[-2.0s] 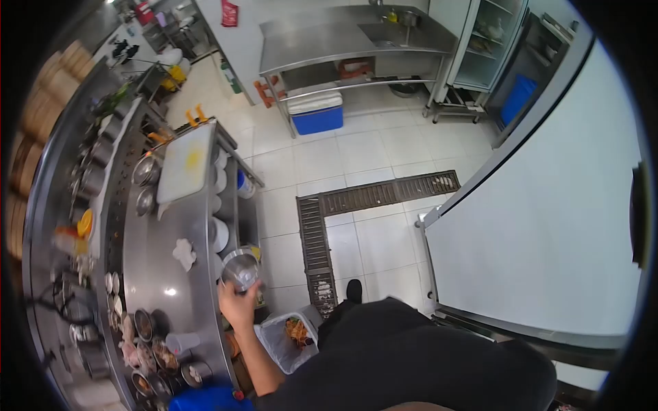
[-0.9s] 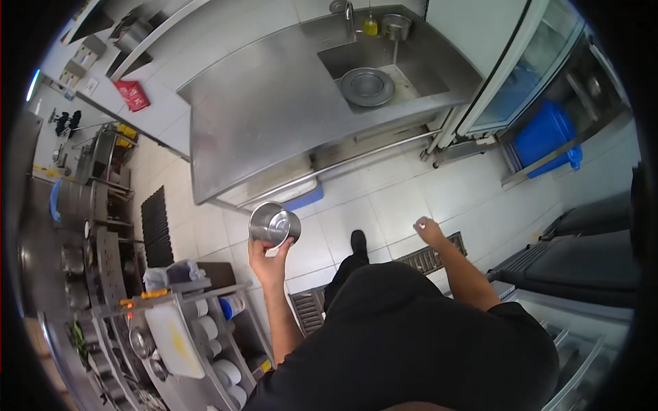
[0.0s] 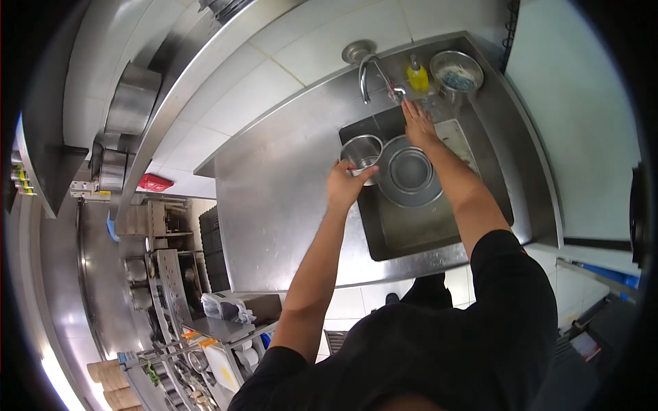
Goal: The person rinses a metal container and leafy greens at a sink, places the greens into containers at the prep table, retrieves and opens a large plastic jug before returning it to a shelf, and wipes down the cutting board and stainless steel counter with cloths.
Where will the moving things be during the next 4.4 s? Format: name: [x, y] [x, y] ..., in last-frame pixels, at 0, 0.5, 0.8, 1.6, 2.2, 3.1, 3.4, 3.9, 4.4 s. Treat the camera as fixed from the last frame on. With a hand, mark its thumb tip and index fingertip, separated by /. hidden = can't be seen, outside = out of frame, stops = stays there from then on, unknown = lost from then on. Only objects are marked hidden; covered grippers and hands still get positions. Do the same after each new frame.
wide steel container: [362, 153] [371, 123] [374, 124] [378, 131] [376, 130] [372, 139] [354, 195] [312, 360] outside
chrome faucet handle: [398, 94] [399, 92] [399, 92] [398, 93] [397, 93] [393, 93] [363, 115] hidden hidden
left hand: [375, 171]/[353, 174] [387, 137]/[367, 141] [390, 139]/[370, 142] [394, 148]/[376, 151] [393, 147]/[376, 149] [388, 157]/[371, 157] [369, 218]/[351, 216] [327, 376]/[308, 372] outside
right hand: [410, 126]/[408, 104] [422, 126]/[419, 106] [417, 119]/[409, 100] [402, 103]/[406, 98] [402, 103]/[404, 100] [404, 98]/[407, 99] [376, 171]/[379, 172] [318, 347]/[319, 347] outside

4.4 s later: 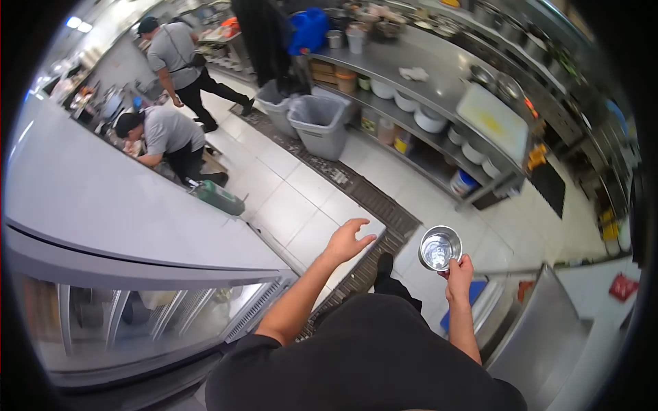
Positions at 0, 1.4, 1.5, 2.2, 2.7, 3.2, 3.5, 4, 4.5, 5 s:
wide steel container: [440, 249] [216, 93] [211, 90] [199, 68] [194, 57] [194, 46] [191, 43] [189, 37] [194, 31] [194, 28]
metal tongs: hidden hidden hidden hidden hidden hidden hidden [216, 8] [191, 26] [194, 29]
left hand: [374, 238]/[368, 221] [211, 99]/[209, 99] [206, 95]/[204, 95] [194, 72]/[192, 72] [190, 60]/[188, 60] [191, 49]/[189, 49] [188, 46]/[186, 46] [186, 39]/[184, 40] [191, 33]/[189, 33] [191, 30]/[190, 31]
right hand: [449, 259]/[454, 263] [246, 122]/[254, 128] [238, 116]/[247, 121] [212, 70]/[216, 73] outside outside outside [211, 1]/[213, 2] [191, 26]/[192, 25] [200, 22]/[202, 23]

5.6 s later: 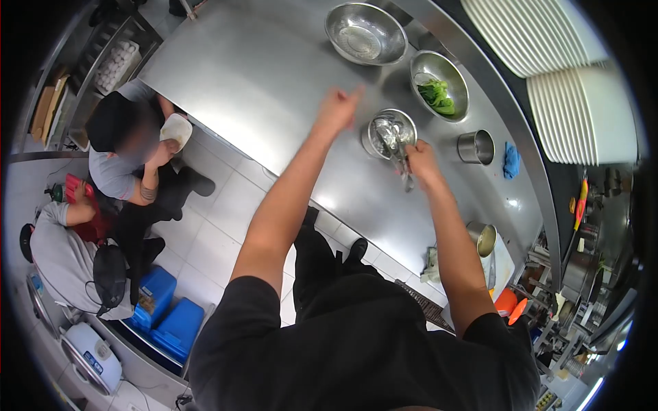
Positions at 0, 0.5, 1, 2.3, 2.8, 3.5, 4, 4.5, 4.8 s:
wide steel container: [390, 135] [424, 53] [419, 30] hidden hidden hidden hidden hidden hidden
metal tongs: [398, 154] [453, 80] [431, 37] hidden hidden hidden hidden hidden hidden
steel mixing bowl: [366, 34] [355, 23] [357, 22] [369, 34] stops
steel colander bowl: [439, 85] [439, 85] [439, 85] [439, 85] [428, 110] [427, 132] [428, 127] [437, 134] [438, 131]
tall steel cup: [476, 147] [476, 147] [476, 147] [476, 147] [462, 163] [441, 187] stops
bunch of leafy greens: [437, 97] [437, 97] [437, 97] [437, 97] [427, 110] [413, 130] [414, 129] [474, 156] [452, 193]
left hand: [364, 90]/[349, 100] [334, 32]/[334, 32] [327, 15]/[325, 16] [371, 69]/[367, 68] [443, 85]/[443, 73] [412, 111]/[408, 99] [410, 113]/[403, 101] [419, 117]/[412, 107] [417, 113]/[411, 104]
right hand: [406, 144]/[402, 150] [448, 65]/[445, 72] [432, 35]/[430, 39] [455, 179]/[464, 169] [462, 185]/[465, 180] [427, 150]/[436, 121] [432, 147]/[434, 125] [474, 174]/[484, 158] [462, 200]/[477, 188]

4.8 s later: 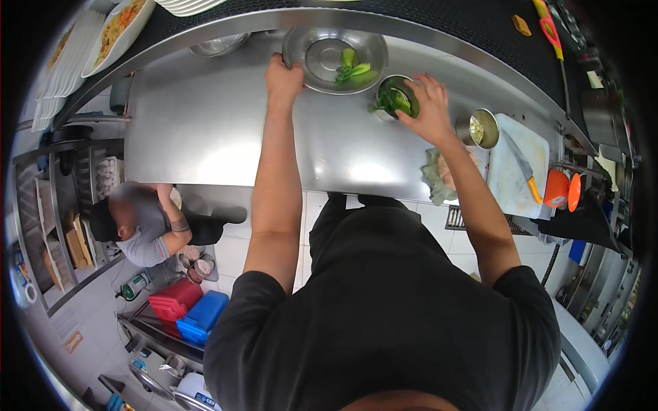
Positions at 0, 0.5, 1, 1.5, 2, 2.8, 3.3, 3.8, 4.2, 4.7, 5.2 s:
steel colander bowl: [334, 60] [343, 64] [339, 59] [337, 56] [394, 66] [412, 76] [337, 40] [335, 22] stops
tall steel cup: [395, 99] [395, 99] [395, 99] [395, 99] [395, 99] [396, 108] [398, 99] [398, 99] [394, 94] [310, 166] [285, 174]
bunch of leafy greens: [394, 102] [394, 102] [392, 98] [395, 103] [395, 103] [395, 103] [395, 103] [395, 103] [390, 98] [312, 167] [282, 177]
pink and green cloths: [440, 175] [440, 175] [440, 175] [444, 168] [443, 170] [452, 169] [452, 169] [450, 161] [462, 138] [436, 42] [374, 130]
left hand: [297, 65]/[290, 60] [308, 57]/[299, 52] [301, 52]/[290, 43] [297, 56]/[288, 44] [358, 61]/[354, 56] [365, 76]/[362, 77] [314, 50]/[305, 45] [356, 59]/[348, 69] [374, 86]/[367, 85] [292, 183]/[293, 192] [266, 191]/[270, 194]
right hand: [403, 104]/[409, 82] [368, 75]/[355, 59] [402, 94]/[404, 82] [459, 161]/[465, 154] [450, 162]/[457, 153] [417, 111]/[426, 106] [420, 119]/[427, 116] [433, 166]/[456, 153] [456, 148]/[469, 130] [424, 29]/[431, 23] [381, 142]/[375, 132]

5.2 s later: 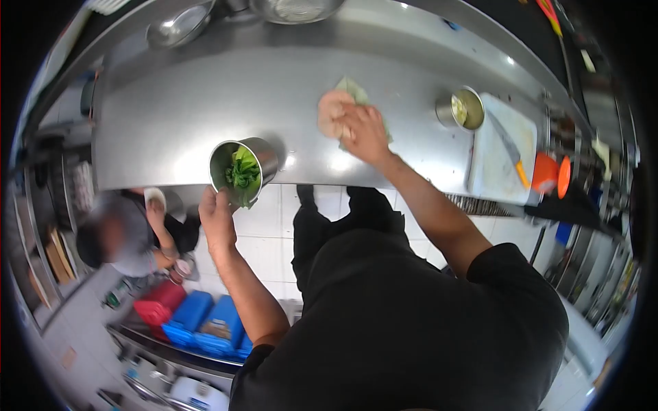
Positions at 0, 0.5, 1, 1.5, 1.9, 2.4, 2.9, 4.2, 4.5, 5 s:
tall steel cup: [244, 167] [219, 146] [246, 115] [262, 106] [319, 126] [449, 223] [514, 260] [542, 250] [547, 247] [554, 262]
bunch of leafy greens: [243, 172] [217, 149] [249, 116] [266, 109] [319, 127] [447, 225] [508, 255] [546, 251] [548, 249] [551, 261]
pink and green cloths: [344, 113] [279, 149] [448, 146] [359, 106] [369, 114] [369, 114] [369, 114] [369, 114] hidden hidden
steel cup of chopped vegetables: [461, 109] [461, 109] [461, 109] [461, 109] [461, 109] [461, 109] [461, 109] [328, 73] [397, 94] hidden
left hand: [225, 189]/[230, 191] [193, 161]/[193, 171] [226, 129]/[230, 131] [243, 116]/[245, 123] [299, 139]/[299, 144] [436, 219]/[429, 219] [517, 246]/[512, 236] [345, 81]/[322, 92] [390, 119]/[402, 94] [515, 213]/[504, 205]
right hand: [351, 125]/[344, 114] [279, 168]/[272, 153] [444, 157]/[455, 144] [354, 129]/[357, 105] [320, 164]/[334, 167] [465, 246]/[478, 233] [523, 270]/[516, 259] [552, 253]/[545, 247] [555, 254]/[549, 245] [557, 271]/[554, 263]

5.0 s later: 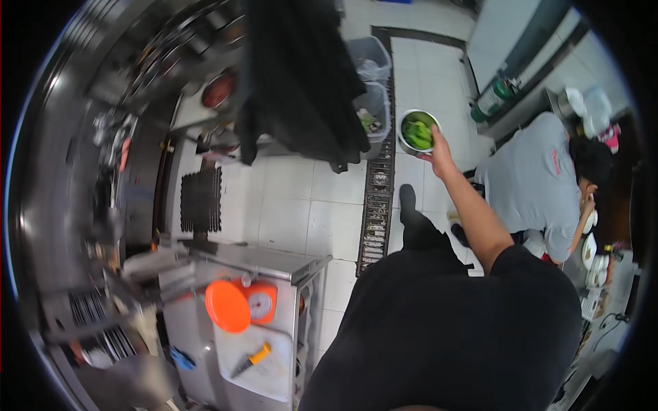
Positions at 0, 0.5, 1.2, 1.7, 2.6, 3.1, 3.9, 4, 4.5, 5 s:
tall steel cup: [418, 133] [436, 55] outside outside outside outside stops
bunch of leafy greens: [417, 134] [436, 56] outside outside outside outside stops
left hand: [315, 315]/[314, 316] [379, 101]/[375, 105] outside outside outside outside outside outside outside outside
right hand: [433, 126]/[421, 129] [449, 47]/[442, 55] outside outside outside outside outside outside outside outside

